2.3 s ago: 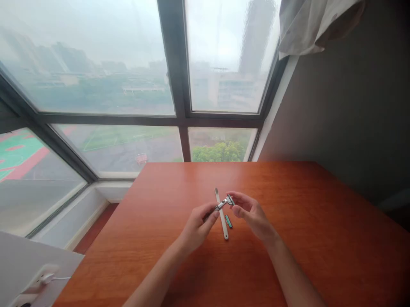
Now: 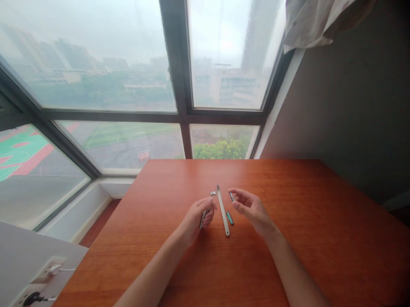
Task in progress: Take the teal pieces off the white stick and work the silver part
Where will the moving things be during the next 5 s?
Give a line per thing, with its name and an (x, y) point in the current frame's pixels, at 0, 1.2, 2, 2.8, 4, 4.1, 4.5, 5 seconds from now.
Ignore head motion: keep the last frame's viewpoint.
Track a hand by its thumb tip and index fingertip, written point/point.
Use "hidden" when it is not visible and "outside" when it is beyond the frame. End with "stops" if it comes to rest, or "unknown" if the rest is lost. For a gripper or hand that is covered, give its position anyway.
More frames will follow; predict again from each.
white toothbrush: (223, 211) (223, 211) (217, 207) (233, 193) stops
left hand: (212, 198)/(215, 209) (210, 196)/(215, 201) (210, 196)/(214, 201) (207, 194)/(212, 196) stops
right hand: (231, 203)/(228, 193) (235, 215)/(230, 211) (217, 208)/(219, 208) (238, 198)/(232, 199) (238, 201)/(231, 199) stops

